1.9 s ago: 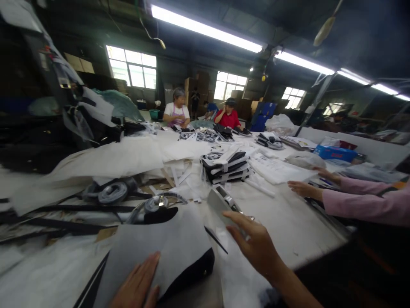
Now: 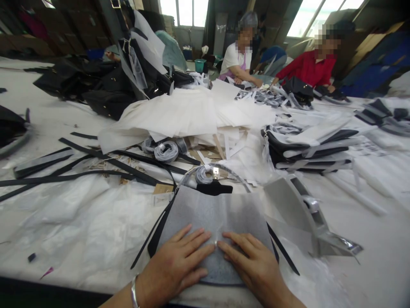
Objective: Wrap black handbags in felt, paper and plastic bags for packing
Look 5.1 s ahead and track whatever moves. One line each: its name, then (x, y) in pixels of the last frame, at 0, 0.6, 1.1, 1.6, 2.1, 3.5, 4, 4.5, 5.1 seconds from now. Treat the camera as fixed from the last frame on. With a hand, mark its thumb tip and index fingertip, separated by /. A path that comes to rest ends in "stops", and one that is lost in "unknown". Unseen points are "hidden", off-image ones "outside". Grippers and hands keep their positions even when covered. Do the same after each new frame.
thin white felt sheet: (216, 236) (216, 237) (215, 237) (215, 236) (215, 236) hidden (211, 212) (211, 220) (213, 220)

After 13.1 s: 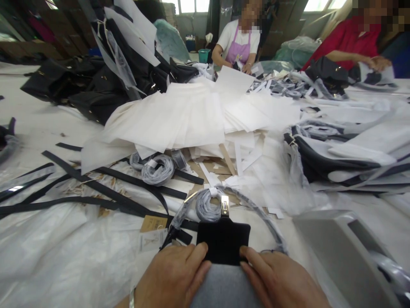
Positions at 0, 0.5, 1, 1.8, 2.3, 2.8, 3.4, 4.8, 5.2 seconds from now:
black handbag with gold clasp: (223, 269) (223, 266) (221, 269) outside outside outside outside outside outside
thin white felt sheet: (224, 289) (227, 284) (223, 282) outside outside stops
left hand: (207, 260)/(207, 250) (217, 274)/(221, 265) outside/(229, 292) outside/(229, 307) outside outside outside unknown
right hand: (248, 258)/(238, 248) (246, 254)/(234, 252) (248, 253)/(243, 220) outside/(225, 295) outside outside outside outside outside

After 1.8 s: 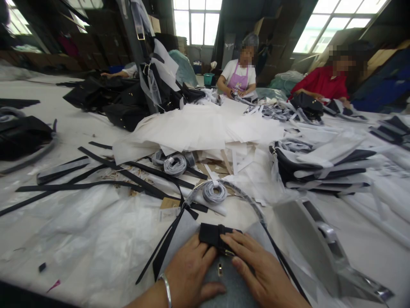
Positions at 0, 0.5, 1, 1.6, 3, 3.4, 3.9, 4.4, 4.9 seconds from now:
black handbag with gold clasp: (219, 252) (222, 265) (222, 269) (222, 265) (224, 268) (222, 271) (222, 268) (224, 269) (226, 269)
thin white felt sheet: (220, 267) (221, 275) stops
left hand: (226, 295)/(225, 249) (218, 295)/(221, 275) outside/(231, 296) (220, 263)/(216, 269) unknown
right hand: (233, 261)/(223, 240) (230, 271)/(217, 255) (226, 293)/(220, 253) (225, 294)/(220, 254) (225, 296)/(218, 257) (225, 287)/(219, 255) (225, 294)/(219, 257) (227, 292)/(220, 256) (235, 291)/(223, 259)

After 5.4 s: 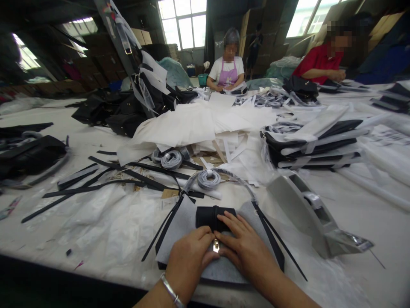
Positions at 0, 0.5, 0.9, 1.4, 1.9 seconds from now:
left hand: (215, 254)/(217, 240) (217, 258)/(214, 245) (216, 256)/(212, 245) (215, 255)/(210, 244) (216, 254)/(214, 240)
right hand: (220, 248)/(213, 233) (220, 245)/(215, 241) (218, 247)/(215, 247) (215, 245)/(216, 245) (236, 280)/(217, 252)

